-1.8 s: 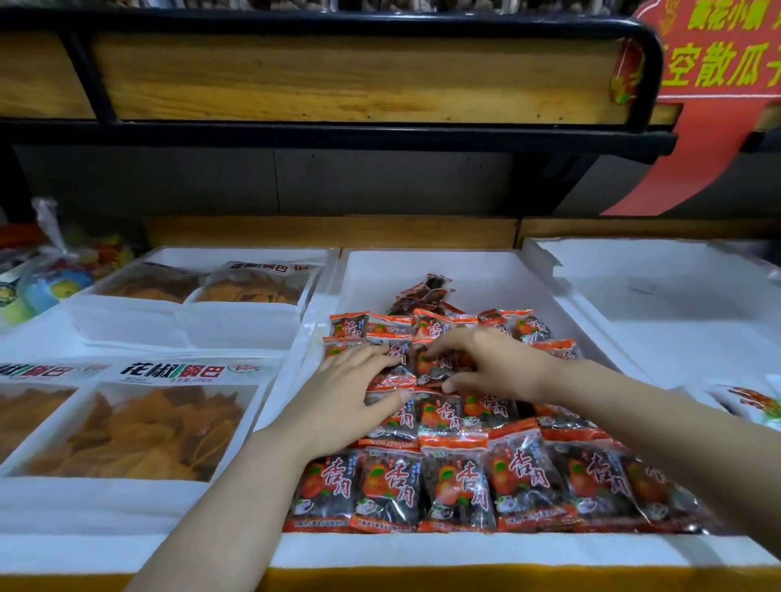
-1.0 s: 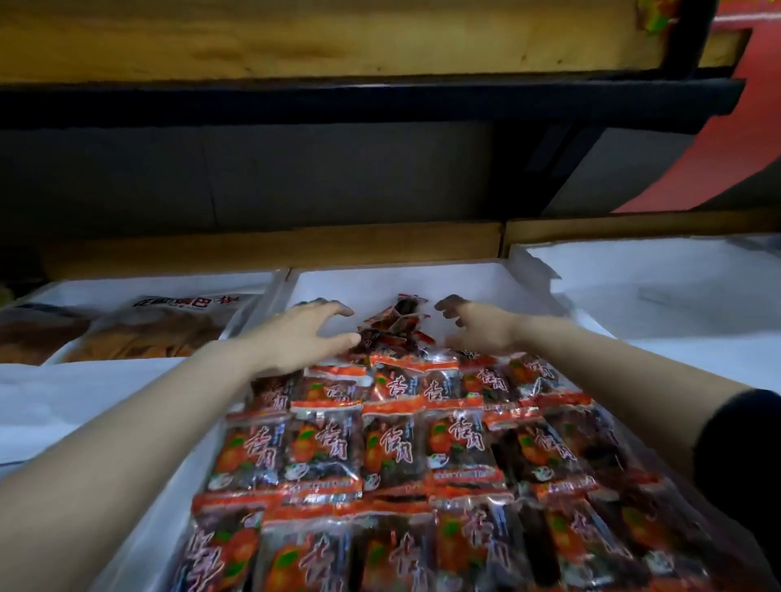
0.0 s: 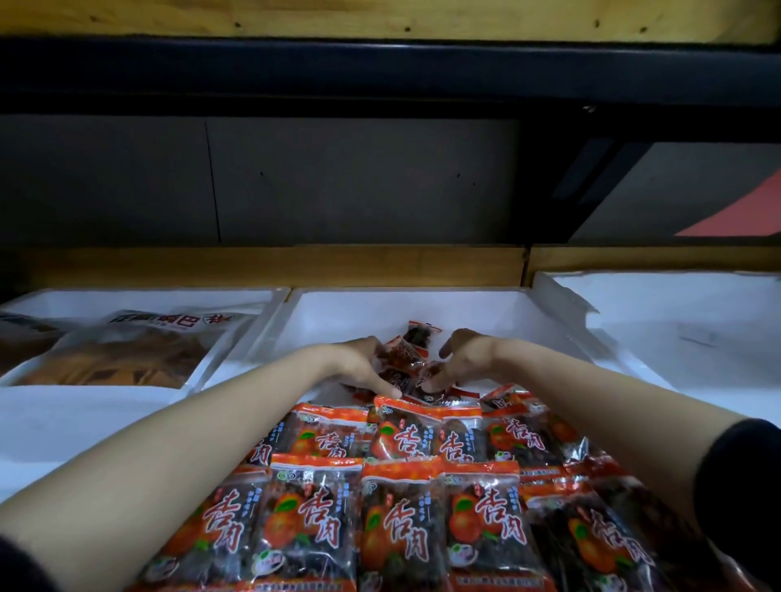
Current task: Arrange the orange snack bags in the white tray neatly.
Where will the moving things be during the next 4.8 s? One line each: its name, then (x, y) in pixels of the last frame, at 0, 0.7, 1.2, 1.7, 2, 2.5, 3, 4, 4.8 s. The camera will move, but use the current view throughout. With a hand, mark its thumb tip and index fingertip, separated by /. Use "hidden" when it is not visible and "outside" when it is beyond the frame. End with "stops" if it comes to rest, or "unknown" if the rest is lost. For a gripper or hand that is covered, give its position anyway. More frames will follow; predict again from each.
bunch of orange snack bags: (400, 364) (393, 303) (375, 291) (378, 297) (361, 305) (377, 310) (372, 325) (389, 326) (416, 339)
orange snack bag: hidden (459, 397) (459, 397) (447, 386) (454, 313) (439, 317) (481, 291) (587, 520) (583, 523)
left hand: (404, 394)/(382, 359) (381, 273)/(403, 297) (392, 287)/(375, 275) (401, 295)/(380, 283) (383, 298)/(366, 288) (397, 286)/(383, 291) (391, 310)/(362, 296) (418, 310)/(383, 288) (438, 301)/(437, 299)
right hand: (424, 386)/(435, 363) (403, 298)/(415, 271) (434, 291)/(433, 283) (440, 398)/(448, 392) (443, 308)/(459, 310) (406, 354)/(419, 296) (492, 273)/(477, 294) (558, 446)/(609, 487) (529, 338)/(536, 359)

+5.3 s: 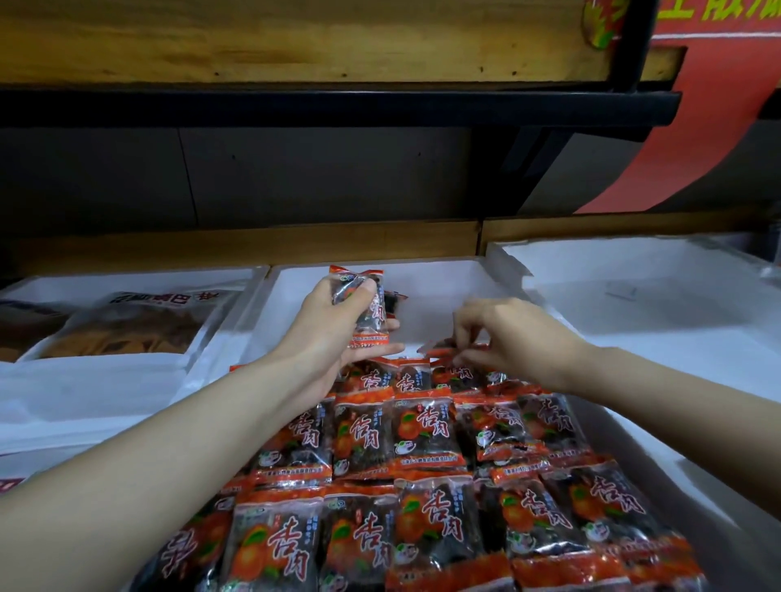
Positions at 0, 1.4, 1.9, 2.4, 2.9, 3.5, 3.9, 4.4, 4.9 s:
bunch of orange snack bags: (362, 305) (361, 368) (360, 371) (356, 380) stops
orange snack bag: hidden (408, 353) (411, 360) (409, 378) stops
small bunch of orange snack bags: (366, 321) (366, 321) (366, 321) (366, 321) (376, 321) (360, 339) (351, 301) (342, 287) (303, 277)
orange snack bag: hidden hidden hidden hidden (455, 340) (455, 325) (418, 286) (365, 266) (323, 254)
left hand: (374, 280)/(375, 276) (377, 371)/(373, 358) (360, 362)/(359, 354) (366, 337)/(368, 326) (379, 318)/(384, 298) (370, 337)/(375, 314) (367, 282)/(373, 290) (367, 278)/(367, 262) (325, 258)/(317, 249)
right hand: (451, 356)/(464, 349) (398, 320)/(394, 319) (398, 321)/(394, 328) (423, 288)/(415, 282) (443, 356)/(433, 341) (434, 318)/(439, 310) (411, 262)/(419, 267) (355, 239)/(364, 246) (392, 317)/(377, 286)

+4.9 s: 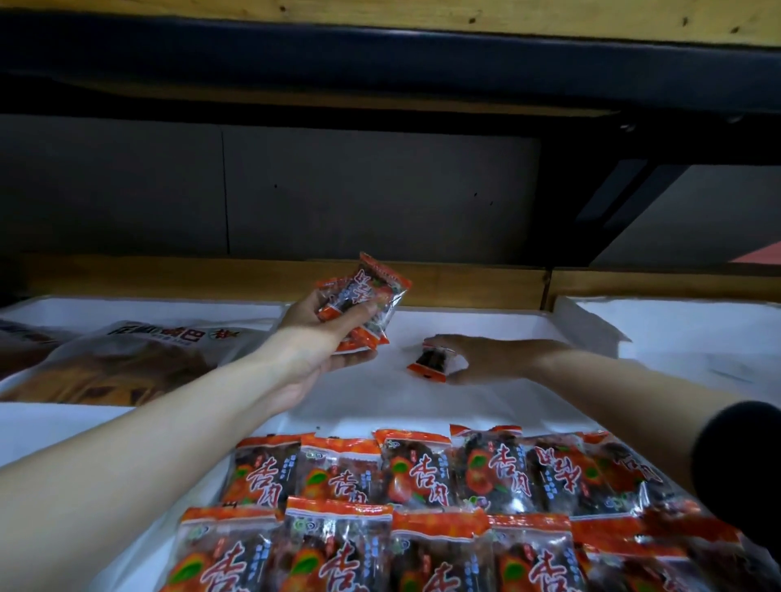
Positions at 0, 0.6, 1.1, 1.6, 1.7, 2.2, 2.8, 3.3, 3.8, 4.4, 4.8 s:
small bunch of orange snack bags: (348, 320) (344, 326) (345, 329) (325, 351) (322, 359) (272, 417) hidden hidden hidden hidden hidden
orange snack bag: (373, 293) (369, 303) (368, 303) (349, 312) (353, 323) (338, 360) hidden hidden hidden hidden hidden
orange snack bag: (434, 361) (429, 362) (435, 382) (443, 306) (444, 315) (450, 403) hidden (562, 508) (535, 553) (583, 571) (583, 571)
left hand: (376, 298)/(366, 286) (374, 308)/(363, 296) (373, 310)/(364, 298) (368, 328)/(346, 323) (375, 332)/(345, 330) (384, 366)/(361, 357) unknown
right hand: (444, 378)/(425, 337) (453, 378)/(425, 336) (435, 400)/(432, 371) (459, 280)/(450, 299) (463, 272)/(456, 322) (407, 338)/(463, 397) unknown

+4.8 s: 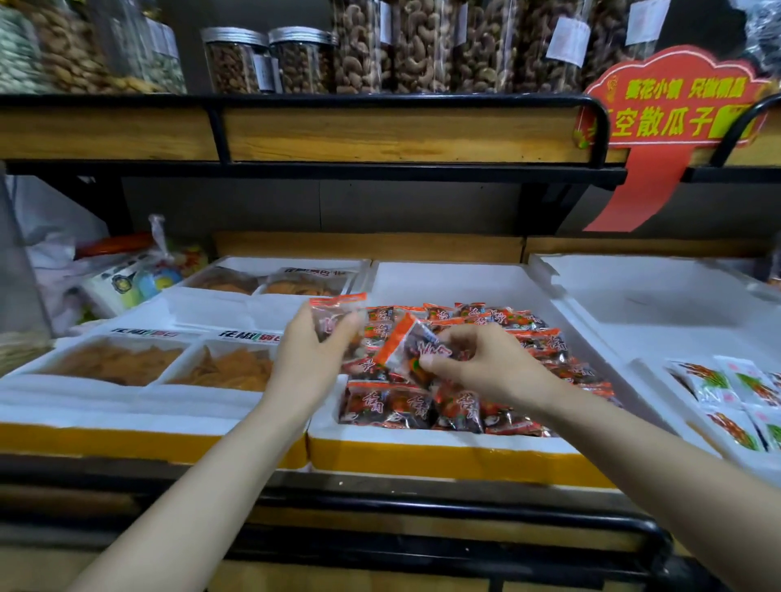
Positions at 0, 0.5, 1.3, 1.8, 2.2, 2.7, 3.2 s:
small bunch of orange snack bags: (338, 319) (283, 363) (308, 383) (380, 418) (439, 446) (519, 406) (510, 406)
orange snack bag: (414, 350) (363, 387) (361, 399) stops
orange snack bag: hidden hidden hidden (399, 405) (461, 424) (575, 347) (528, 353)
left hand: (358, 307)/(355, 308) (290, 339)/(283, 325) (311, 367)/(302, 355) (409, 450)/(396, 400) (467, 451)/(456, 428) (539, 401)/(535, 367) (535, 411)/(541, 381)
right hand: (416, 358)/(425, 364) (363, 373)/(385, 392) (363, 388)/(371, 380) (393, 397)/(400, 416) (480, 419)/(463, 425) (587, 345)/(584, 369) (531, 353)/(542, 347)

